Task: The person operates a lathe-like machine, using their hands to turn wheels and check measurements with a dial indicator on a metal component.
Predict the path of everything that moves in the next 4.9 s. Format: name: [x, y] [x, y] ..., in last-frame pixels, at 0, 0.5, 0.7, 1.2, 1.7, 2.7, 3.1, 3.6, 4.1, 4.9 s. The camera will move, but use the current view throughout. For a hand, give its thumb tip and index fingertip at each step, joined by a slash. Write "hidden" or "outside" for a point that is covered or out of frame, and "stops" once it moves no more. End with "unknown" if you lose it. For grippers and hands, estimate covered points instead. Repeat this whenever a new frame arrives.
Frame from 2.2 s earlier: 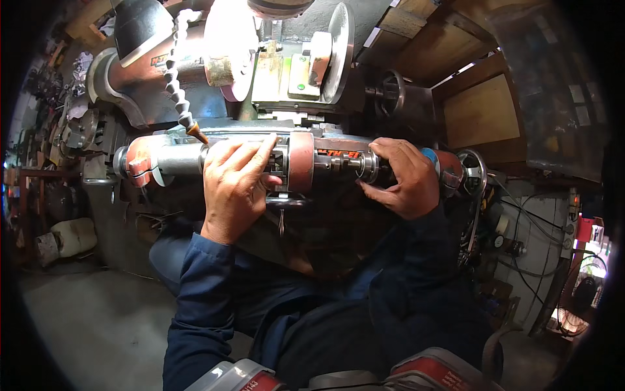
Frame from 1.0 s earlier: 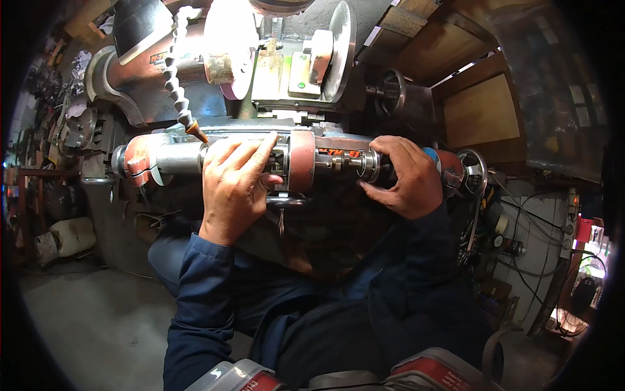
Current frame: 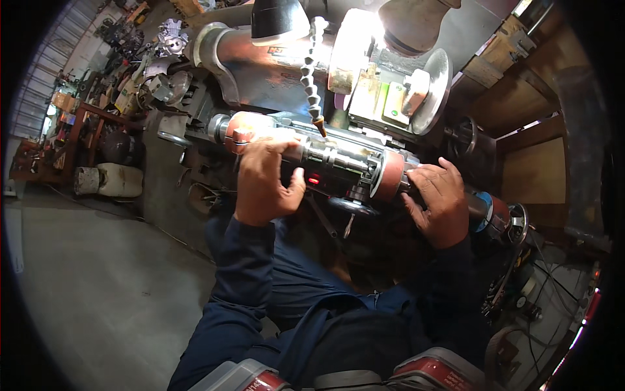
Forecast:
steel spindle assembly with orange collar: [389, 175] [388, 176] [388, 176] [389, 175] [388, 175] [388, 176] [388, 174] [391, 152] [408, 136] [394, 137]
chrome spoked spindle handwheel: [518, 224] [518, 224] [518, 224] [518, 224] [518, 224] [518, 224] [518, 224] [518, 224] [523, 197] [520, 194]
metal clamp lever: [237, 158] [237, 158] [237, 158] [237, 158] [237, 158] [237, 158] [237, 158] [250, 98] [276, 100] [241, 117]
left hand: [299, 170]/[296, 142] [325, 169]/[327, 156] [324, 171]/[329, 153] [326, 172]/[329, 145] [324, 169]/[329, 146] [196, 116]/[215, 104] [215, 106]/[226, 109] [260, 88]/[257, 80] [283, 72]/[274, 57] [293, 151]/[287, 148]
right hand: [409, 196]/[413, 174] [409, 194]/[412, 174] [408, 194]/[413, 175] [408, 194]/[413, 175] [409, 192]/[413, 174] [491, 209]/[505, 185] [490, 220]/[502, 199] [539, 198]/[544, 181] [542, 188]/[528, 179] [534, 174]/[518, 164]

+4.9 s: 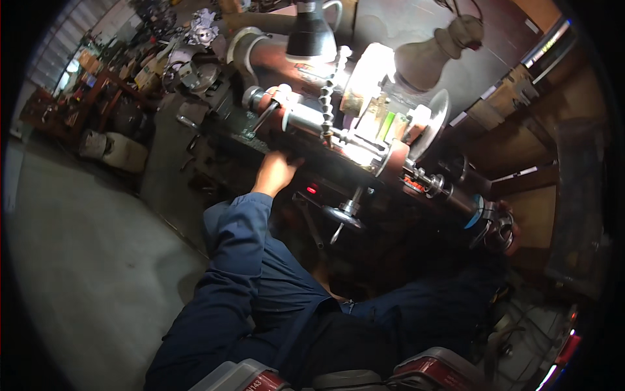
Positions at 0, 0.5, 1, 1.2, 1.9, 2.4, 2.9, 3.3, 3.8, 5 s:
steel spindle assembly with orange collar: [394, 163] [380, 161] [399, 164] [402, 163] [397, 162] [394, 163] [385, 163] [380, 161] [367, 164] [374, 162]
metal clamp lever: [263, 119] [263, 119] [279, 94] [284, 92] [279, 89] [278, 86] [274, 84] [267, 88] hidden hidden
left hand: [299, 159]/[294, 155] [291, 157]/[286, 157] [297, 93]/[294, 74] [298, 92]/[297, 74] [289, 96]/[293, 70] [288, 95]/[293, 72] [286, 91]/[287, 84] [274, 91]/[274, 86] [330, 149]/[324, 134] [337, 143]/[333, 129]
right hand: [519, 215]/[505, 205] [517, 213]/[502, 203] [522, 211]/[506, 202] [523, 211]/[507, 202] [522, 207]/[505, 199] [516, 208]/[497, 201] [503, 254]/[498, 238] [508, 239]/[497, 230] [518, 244]/[526, 236] [413, 195]/[423, 195]

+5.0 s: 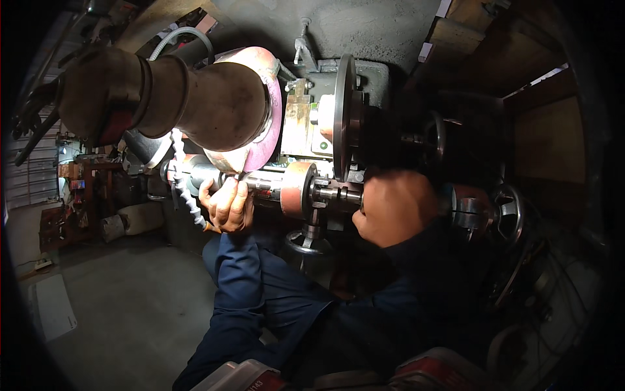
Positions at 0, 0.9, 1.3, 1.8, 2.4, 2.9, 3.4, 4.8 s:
left hand: [255, 183]/[237, 179] [322, 242]/[291, 232] [268, 234]/[292, 221] [319, 252]/[291, 230] [291, 239]/[307, 227] [337, 246]/[298, 236] [271, 234]/[305, 225] [310, 249]/[296, 225]
right hand: [360, 208]/[376, 202] [363, 208]/[366, 202] [357, 209]/[366, 201] [359, 207]/[367, 197] [359, 212]/[356, 194] [360, 211]/[359, 194] [357, 212]/[352, 190] [364, 213]/[370, 196]

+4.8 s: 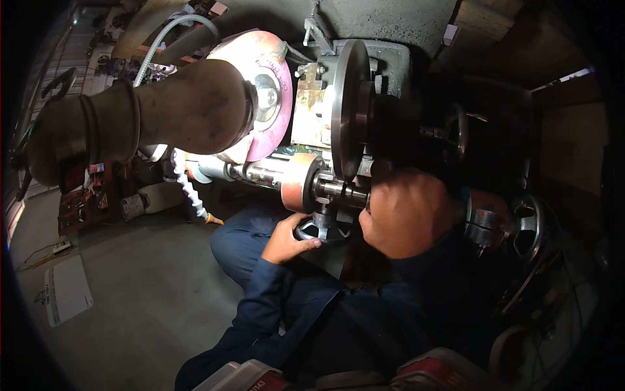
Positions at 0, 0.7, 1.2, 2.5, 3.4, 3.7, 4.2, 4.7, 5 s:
left hand: [319, 237]/[307, 211] [328, 248]/[324, 210] [259, 186]/[247, 182] [252, 175]/[254, 179] [274, 200]/[257, 201] [315, 248]/[317, 217] [325, 249]/[322, 210] [280, 209]/[268, 195] [256, 183]/[244, 176]
right hand: [372, 210]/[380, 193] [372, 207]/[381, 183] [369, 210]/[371, 187] [372, 202]/[370, 192] [371, 210]/[373, 196] [378, 207]/[374, 194] [371, 207]/[374, 195] [370, 211]/[373, 192] [371, 211]/[367, 188]

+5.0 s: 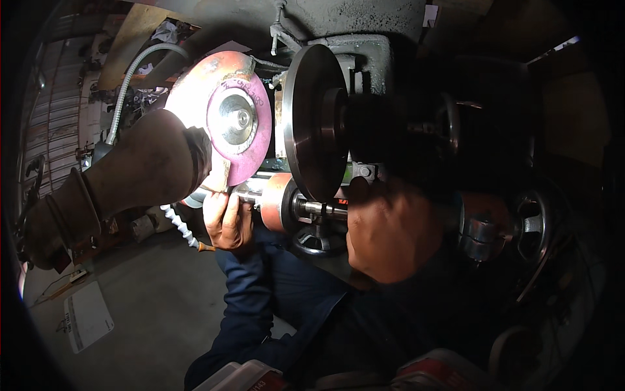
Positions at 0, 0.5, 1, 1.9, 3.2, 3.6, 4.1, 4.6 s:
left hand: [248, 199]/[233, 194] [243, 196]/[229, 192] [243, 196]/[230, 194] [241, 193]/[232, 188] [248, 194]/[232, 190] [242, 198]/[231, 191] [287, 220]/[263, 215] [327, 262]/[322, 217]
right hand: [362, 221]/[355, 198] [361, 216]/[350, 195] [361, 213]/[353, 196] [369, 210]/[370, 198] [366, 210]/[367, 197] [366, 213]/[368, 198] [358, 219]/[363, 194] [362, 217]/[365, 184]

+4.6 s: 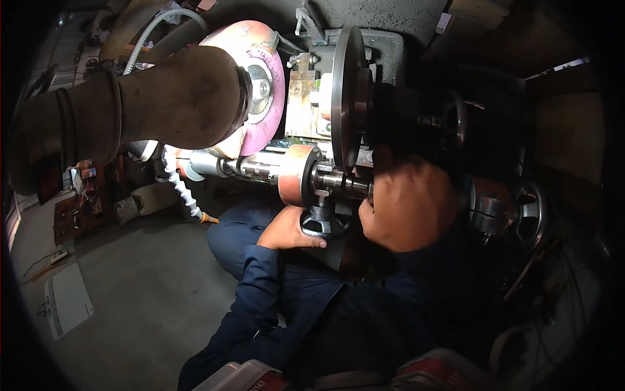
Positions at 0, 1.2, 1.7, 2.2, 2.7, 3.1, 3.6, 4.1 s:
steel spindle assembly with orange collar: [297, 175] [351, 143] [282, 186] [307, 204] [286, 150] [302, 225] stops
dial indicator on red-armed stand: hidden hidden hidden hidden [543, 342] [550, 319] [544, 346] hidden
left hand: [325, 248]/[321, 203] [154, 180]/[160, 171] [164, 152]/[171, 134] [183, 154]/[187, 149] [172, 145]/[180, 135] [240, 232]/[233, 217] [247, 260]/[255, 264] [198, 182]/[199, 175]
right hand: [373, 199]/[378, 166] [370, 204]/[369, 178] [380, 180]/[392, 163] [377, 215]/[383, 174] [482, 277]/[499, 274] [533, 284]/[548, 290] [540, 301]/[550, 311] unknown

